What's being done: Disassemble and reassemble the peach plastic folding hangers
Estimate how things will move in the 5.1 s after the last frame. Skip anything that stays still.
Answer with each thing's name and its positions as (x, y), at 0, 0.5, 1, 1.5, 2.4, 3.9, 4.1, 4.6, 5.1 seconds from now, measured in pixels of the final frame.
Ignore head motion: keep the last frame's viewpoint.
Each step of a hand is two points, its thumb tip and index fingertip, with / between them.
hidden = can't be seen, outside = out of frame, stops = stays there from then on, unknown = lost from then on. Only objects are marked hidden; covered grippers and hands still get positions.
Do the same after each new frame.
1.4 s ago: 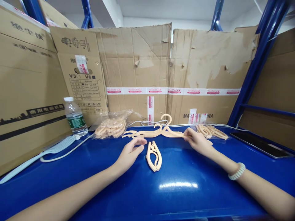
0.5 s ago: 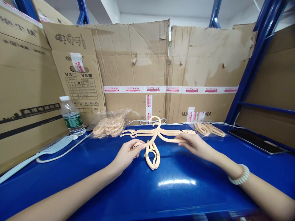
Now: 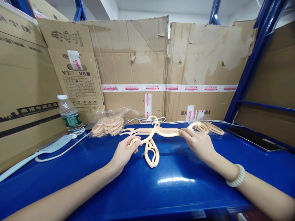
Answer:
peach plastic folding hanger: (152, 154) (152, 154) (152, 154) (152, 154) (152, 154) (148, 148) stops
peach plastic folding hanger: (154, 131) (154, 130) (161, 157) (159, 158) (161, 157) (162, 147) stops
left hand: (142, 140)/(141, 139) (143, 140)/(141, 138) (151, 149)/(148, 144) (153, 151)/(147, 149) (155, 157)/(157, 152) (150, 165)/(156, 160) (150, 166)/(156, 159) (138, 139)/(142, 138) (135, 136)/(139, 135)
right hand: (185, 134)/(178, 133) (178, 136)/(175, 130) (175, 138)/(178, 134) (170, 159)/(162, 155) (170, 163)/(160, 154) (164, 158)/(163, 146) (164, 158)/(163, 145) (177, 128)/(175, 129) (176, 129)/(175, 130)

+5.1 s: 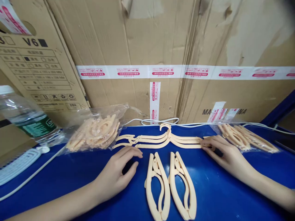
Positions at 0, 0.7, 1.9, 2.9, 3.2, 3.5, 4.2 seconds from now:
peach plastic folding hanger: (168, 141) (170, 142) (167, 144) (172, 174) (163, 178) (154, 173) (154, 170)
left hand: (135, 161)/(142, 160) (134, 158)/(140, 154) (143, 160)/(143, 151) (145, 159)/(143, 156) (148, 167)/(149, 161) (143, 163)/(137, 163) (144, 170)/(146, 167)
right hand: (204, 148)/(200, 146) (203, 148)/(201, 149) (211, 152)/(203, 148) (208, 151)/(203, 135) (175, 169)/(181, 165) (160, 176)/(155, 172) (157, 176)/(162, 174)

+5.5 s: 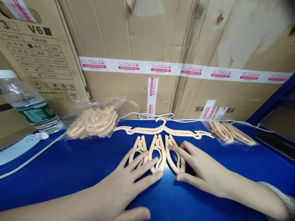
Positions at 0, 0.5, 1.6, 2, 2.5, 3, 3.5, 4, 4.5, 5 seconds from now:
peach plastic folding hanger: (163, 129) (163, 129) (163, 129) (163, 129) (163, 129) (163, 129) (163, 129) (165, 128) (174, 115) (168, 125)
left hand: (148, 216)/(165, 176) (138, 169)/(149, 162) (136, 153)/(138, 152) (135, 148)/(135, 151) (135, 151)/(136, 155) (133, 150)/(134, 156) (134, 146)/(136, 149) (133, 146)/(135, 147) (131, 142)/(131, 137) (131, 143)/(129, 129)
right hand: (176, 175)/(170, 148) (182, 174)/(175, 155) (183, 161)/(178, 155) (186, 153)/(179, 155) (185, 152)/(178, 153) (187, 148)/(181, 143) (190, 136)/(186, 134) (189, 136)/(189, 138) (196, 132)/(196, 131) (194, 138)/(191, 135)

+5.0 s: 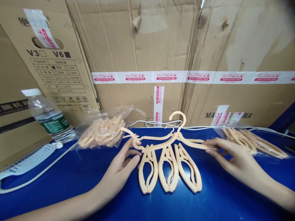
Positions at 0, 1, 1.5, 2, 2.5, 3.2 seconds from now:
peach plastic folding hanger: (177, 135) (171, 142) (176, 143) (176, 188) (171, 190) (174, 183)
left hand: (139, 154)/(137, 138) (139, 150)/(143, 149) (141, 152)/(144, 147) (151, 164)/(154, 158) (156, 180)/(149, 164) (162, 218)/(173, 179)
right hand: (208, 149)/(204, 146) (216, 151)/(205, 146) (212, 145)/(207, 138) (198, 174)/(199, 178) (200, 207)/(183, 185) (203, 213)/(184, 179)

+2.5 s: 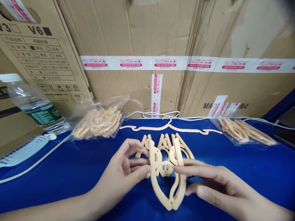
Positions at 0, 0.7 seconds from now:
peach plastic folding hanger: (168, 176) (171, 169)
left hand: (153, 167)/(146, 153) (158, 201)/(170, 166)

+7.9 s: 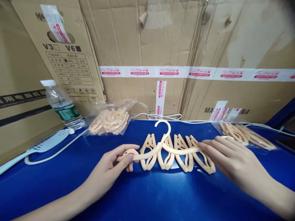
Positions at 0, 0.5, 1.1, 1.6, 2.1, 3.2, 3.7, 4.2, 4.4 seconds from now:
peach plastic folding hanger: (148, 153) (148, 153) (148, 153) (148, 153) (148, 153) (148, 153) (148, 153) (148, 148) (147, 140)
peach plastic folding hanger: (166, 153) (166, 153) (166, 153) (166, 153) (166, 153) (166, 153) (166, 153) (166, 148) (163, 139)
peach plastic folding hanger: (183, 153) (183, 153) (183, 153) (183, 153) (183, 153) (183, 153) (183, 153) (182, 150) (177, 143)
peach plastic folding hanger: (202, 155) (202, 155) (202, 155) (202, 155) (202, 155) (202, 155) (202, 155) (198, 150) (192, 143)
peach plastic folding hanger: (162, 144) (159, 137) (167, 153) (166, 183) (164, 178) (218, 139) (225, 149) (218, 145) (209, 140)
left hand: (135, 153)/(140, 148) (137, 155)/(139, 149) (141, 157)/(137, 146) (153, 172)/(151, 167) (155, 186)/(156, 173) unknown
right hand: (211, 153)/(197, 147) (202, 154)/(195, 142) (205, 146)/(199, 140) (183, 183)/(184, 181) (184, 198)/(169, 170) (220, 140)/(217, 143) (234, 164)/(218, 145) (206, 193)/(190, 154) (193, 177)/(182, 145)

